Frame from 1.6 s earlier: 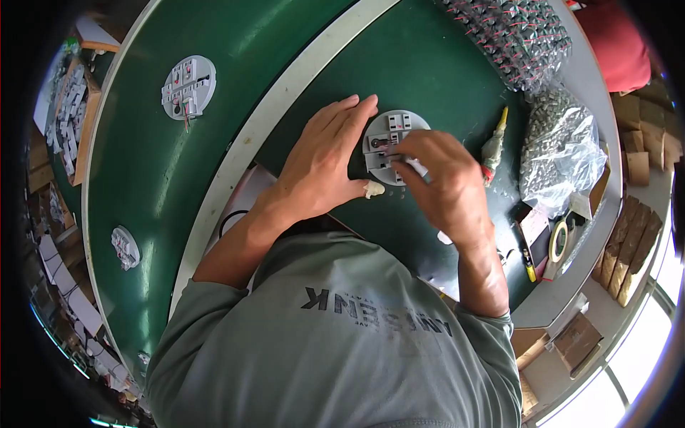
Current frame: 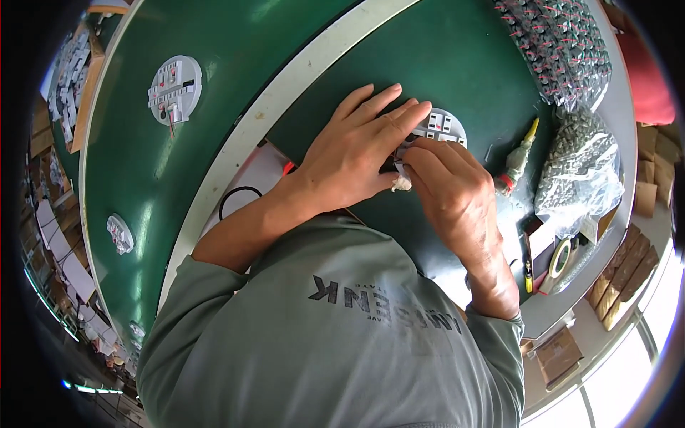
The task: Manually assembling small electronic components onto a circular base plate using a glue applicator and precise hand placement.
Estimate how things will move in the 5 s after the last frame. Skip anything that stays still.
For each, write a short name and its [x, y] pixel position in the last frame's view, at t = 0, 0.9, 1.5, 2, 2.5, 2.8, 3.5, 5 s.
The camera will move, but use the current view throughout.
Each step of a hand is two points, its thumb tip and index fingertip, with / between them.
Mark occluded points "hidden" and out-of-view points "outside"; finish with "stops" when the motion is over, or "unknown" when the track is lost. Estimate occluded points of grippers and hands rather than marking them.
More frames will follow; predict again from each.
round grey base plate: [430, 144] [430, 145] [428, 145] [427, 143] [431, 147] [429, 144] [428, 141] [425, 123]
taped glue applicator with yellow tip: [517, 160] [517, 160] [517, 160] [480, 173] [502, 206] [473, 195] [523, 169] [523, 169]
left hand: [389, 168]/[425, 106] [392, 163]/[429, 105] [394, 173]/[423, 102] [394, 172]/[419, 105] [395, 172]/[424, 111] [397, 172]/[421, 106] [391, 167]/[423, 105] [410, 100]/[427, 112]
right hand: [420, 172]/[413, 158] [418, 170]/[415, 160] [520, 157]/[549, 147] [446, 168]/[490, 135] [440, 177]/[480, 169] [432, 166]/[462, 162] [445, 165]/[453, 153] [565, 160]/[565, 164]

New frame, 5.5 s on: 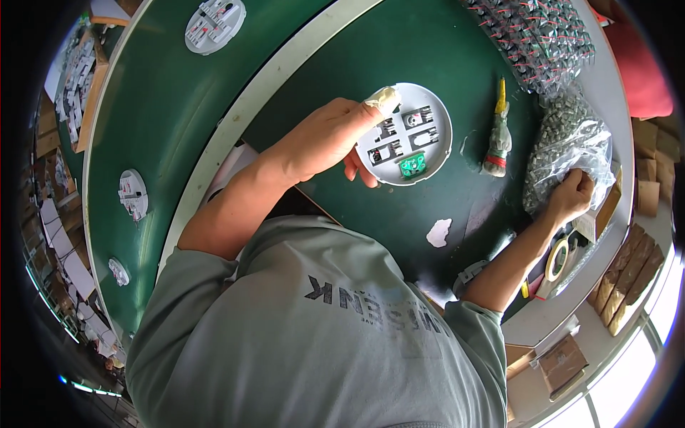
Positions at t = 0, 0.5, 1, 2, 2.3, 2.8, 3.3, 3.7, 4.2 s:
round grey base plate: [402, 134] [401, 143] [397, 148] [389, 159] [386, 164] [365, 74] [306, 1] stops
round grey base plate: [215, 25] [215, 25] [215, 25] [215, 25] [215, 25] [215, 25] [184, 100] [234, 99] [441, 171]
left hand: [383, 102]/[390, 152] [380, 105]/[389, 149] [378, 110]/[376, 164] [365, 114]/[378, 152] [361, 128]/[372, 150] [364, 106]/[355, 108] [213, 66]/[212, 51] [232, 65]/[230, 65] [412, 131]/[413, 122]
right hand: [578, 171]/[576, 170] [585, 177]/[581, 170] [582, 174]/[574, 170] [583, 179]/[583, 173] [580, 177]/[586, 178] [581, 180]/[580, 179] [603, 188]/[602, 186] [610, 199]/[612, 195] [462, 175]/[468, 165]

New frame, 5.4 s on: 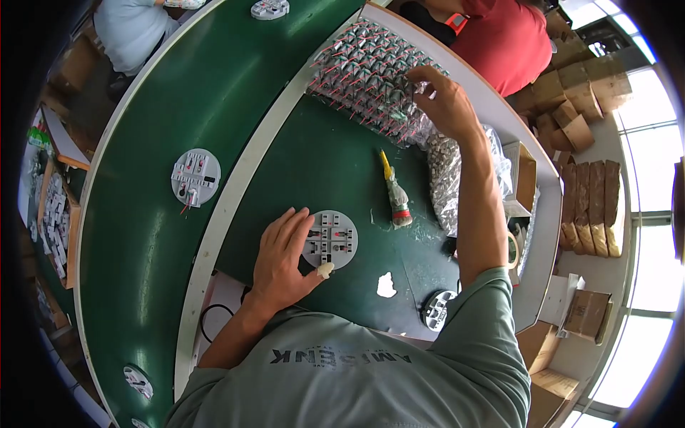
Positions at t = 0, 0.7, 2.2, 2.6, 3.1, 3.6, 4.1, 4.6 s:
taped glue applicator with yellow tip: [395, 193] [395, 193] [395, 193] [417, 218] [323, 263] [360, 251] [353, 243] [325, 253]
small component with red and black wires: [415, 88] [360, 238] [325, 240] stops
left hand: [324, 265]/[308, 216] [320, 271]/[314, 212] [313, 265]/[312, 227] [310, 265]/[315, 231] [309, 264]/[310, 216] [302, 258]/[310, 240] [304, 261]/[313, 239] [314, 262]/[310, 212]
right hand: [417, 93]/[412, 76] [353, 248]/[351, 233] [392, 196]/[407, 176] [396, 219]/[411, 201] [311, 264]/[313, 243] [334, 256]/[344, 232] [324, 254]/[333, 229] [314, 255]/[319, 236]

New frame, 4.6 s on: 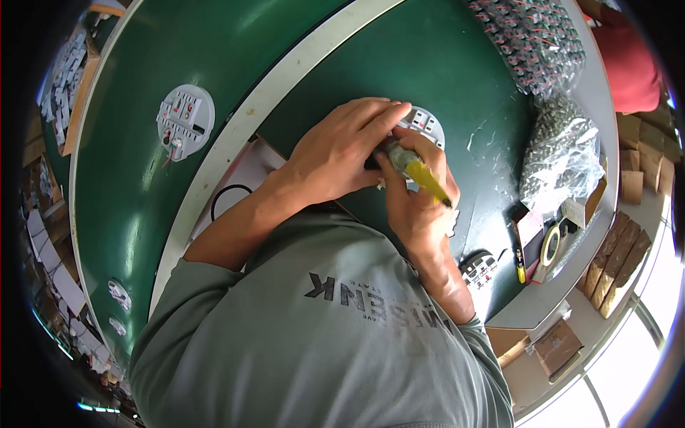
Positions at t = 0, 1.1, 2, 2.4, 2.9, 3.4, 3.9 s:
round grey base plate: [409, 144] [454, 125] [450, 112] [468, 118] [500, 96] [483, 100] [474, 103]
taped glue applicator with yellow tip: [411, 166] [529, 156] [513, 125] stops
small component with red and black wires: [387, 144] [387, 144] [387, 144] [392, 129] [400, 109] [402, 114] [397, 119]
left hand: [377, 167]/[406, 107] [389, 161]/[419, 108] [389, 165]/[414, 100] [408, 171]/[441, 105] [421, 62]/[423, 123] [424, 74]/[419, 127] [410, 81]/[413, 121]
right hand: [388, 161]/[410, 140] [482, 149]/[503, 142] [491, 159]/[498, 149] [565, 153]/[566, 149] [564, 155]/[566, 155] [570, 155]/[571, 158] [576, 162]/[574, 161]

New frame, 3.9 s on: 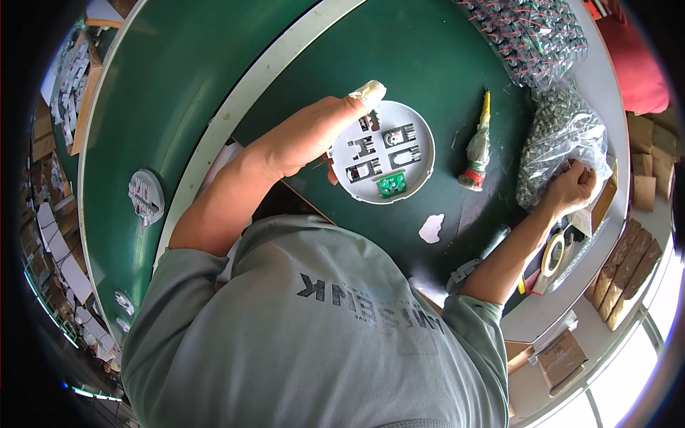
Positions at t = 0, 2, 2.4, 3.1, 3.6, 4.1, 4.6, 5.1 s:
round grey base plate: [383, 152] [384, 160] [384, 153] [139, 116] stops
round grey base plate: hidden hidden outside outside [320, 26] [381, 113] [377, 120] [377, 130]
left hand: [360, 93]/[372, 134] [382, 101]/[374, 151] [383, 98]/[372, 150] outside [282, 7]/[285, 1] [347, 106]/[356, 82] [341, 115]/[355, 82] [356, 154]/[359, 95]
right hand: [579, 162]/[578, 159] [566, 155]/[562, 153] [560, 151]/[559, 151] [553, 147]/[551, 145] [553, 155]/[552, 154] [421, 141]/[429, 133] [383, 142]/[389, 132] [529, 42]/[530, 21]

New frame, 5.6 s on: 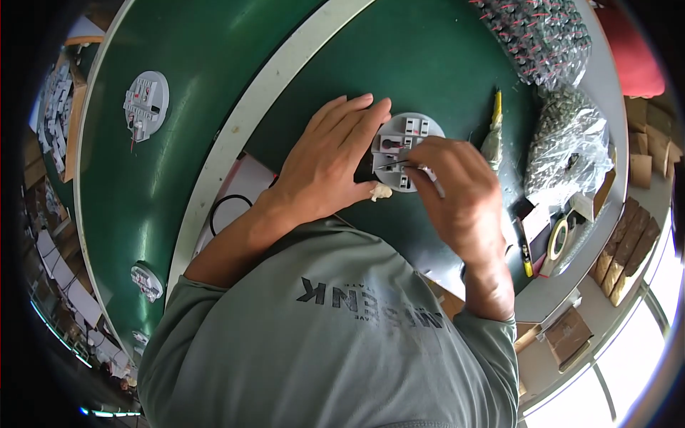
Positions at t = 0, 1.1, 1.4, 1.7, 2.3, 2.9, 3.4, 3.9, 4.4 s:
round grey base plate: [408, 152] [407, 148] [402, 149] [405, 149] [409, 137] [414, 133] [415, 133] [421, 128] [435, 129]
taped glue applicator with yellow tip: [493, 137] [493, 137] [493, 137] [500, 188] [492, 187] [511, 161] [500, 135] stops
small component with red and black wires: [412, 164] [383, 149] [386, 142] [386, 142] [386, 142] [386, 142] [386, 142] [386, 142] [398, 129]
left hand: [371, 180]/[388, 103] [373, 169]/[394, 103] [378, 178]/[391, 101] [376, 177]/[391, 103] [377, 166]/[399, 101] [378, 162]/[404, 102] [382, 163]/[404, 102] [393, 174]/[418, 95] [425, 164]/[441, 93]
right hand: [425, 169]/[424, 154] [393, 172]/[391, 162] [489, 157]/[515, 137] [455, 175]/[493, 150] [438, 170]/[472, 160] [467, 156]/[495, 140] [425, 155]/[429, 144] [576, 187]/[582, 177] [571, 144]/[576, 145]

